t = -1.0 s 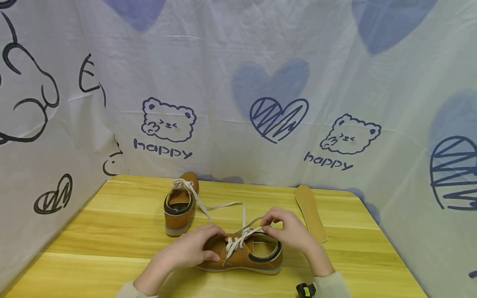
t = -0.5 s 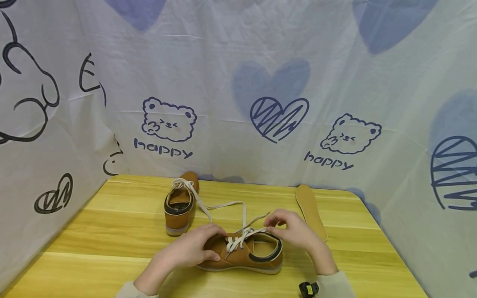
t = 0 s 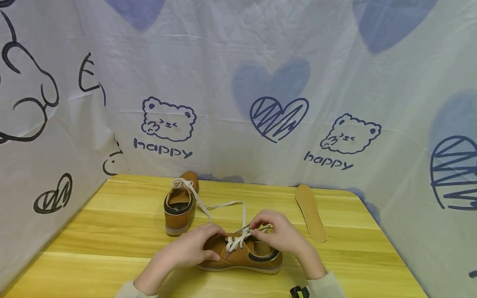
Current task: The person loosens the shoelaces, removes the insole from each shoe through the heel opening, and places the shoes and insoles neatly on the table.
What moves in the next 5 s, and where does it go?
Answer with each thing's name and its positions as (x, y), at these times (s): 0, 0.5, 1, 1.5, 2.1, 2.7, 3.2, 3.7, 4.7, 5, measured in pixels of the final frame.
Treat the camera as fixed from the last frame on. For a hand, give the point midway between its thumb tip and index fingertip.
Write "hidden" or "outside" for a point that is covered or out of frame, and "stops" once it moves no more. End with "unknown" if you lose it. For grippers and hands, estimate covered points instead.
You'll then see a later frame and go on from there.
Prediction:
brown leather shoe: (241, 255) (242, 255) (242, 255) (242, 254) (242, 254) (242, 254) (242, 255) (250, 247) (243, 249) (243, 248)
white shoelace: (241, 238) (240, 239) (242, 237) (242, 238) (242, 237) (242, 238) (241, 238) (251, 230) (244, 226) (244, 226)
right hand: (248, 227) (246, 231) (256, 224) (266, 215) (276, 221) (267, 218) (257, 229) (270, 232) (248, 234) (253, 233)

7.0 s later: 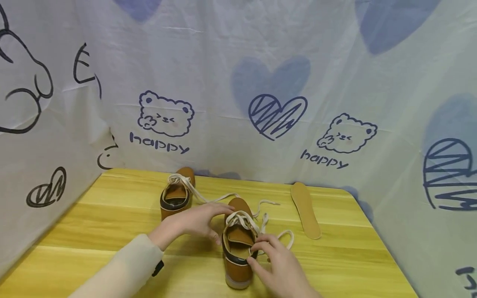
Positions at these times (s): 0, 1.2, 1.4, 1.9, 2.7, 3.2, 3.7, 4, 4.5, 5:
white shoelace: (241, 218) (237, 229) stops
tan insole: hidden (264, 247) (265, 242) (265, 240) (266, 243) (264, 242) (262, 241) (261, 241) (262, 239) (263, 236)
left hand: (228, 224) (222, 240) (220, 242) (220, 237) stops
right hand: (247, 249) (270, 238) (272, 230) (270, 227) (257, 224) (258, 232) (258, 234) (259, 233) (257, 229) (255, 226)

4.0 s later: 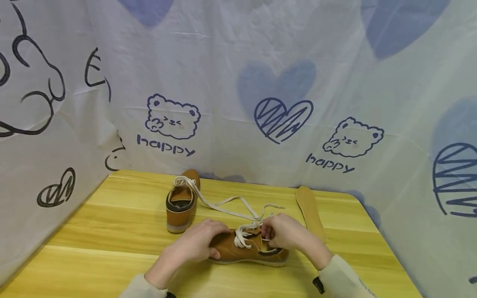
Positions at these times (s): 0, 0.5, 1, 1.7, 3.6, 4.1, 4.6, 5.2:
right hand: (264, 236) (262, 232) (260, 229) (257, 226) (269, 230) (265, 244) (267, 242) (279, 240)

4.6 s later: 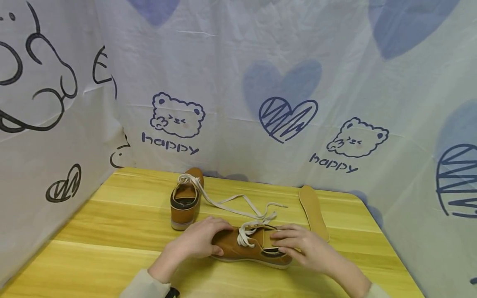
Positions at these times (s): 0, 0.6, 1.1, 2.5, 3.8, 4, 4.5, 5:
tan insole: (270, 239) (277, 239) (286, 239) (308, 238) (344, 196) (345, 198) (337, 209) (338, 211)
right hand: (271, 241) (283, 239) (297, 240) (335, 245) (346, 210) (346, 211) (336, 217) (331, 218)

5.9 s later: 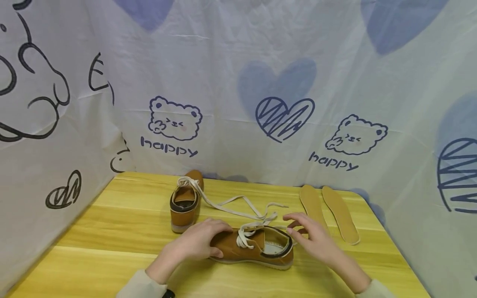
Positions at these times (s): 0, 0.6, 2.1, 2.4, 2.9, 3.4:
brown leather shoe: (251, 251) (254, 249) (238, 237) (234, 229) (233, 216) (232, 208)
white shoelace: (245, 233) (246, 231) (237, 213) (234, 205) (234, 195) (234, 188)
left hand: (228, 238) (228, 232) (232, 241) (229, 231) (228, 215) (228, 207)
right hand: (280, 219) (275, 230) (247, 237) (242, 229) (239, 216) (239, 208)

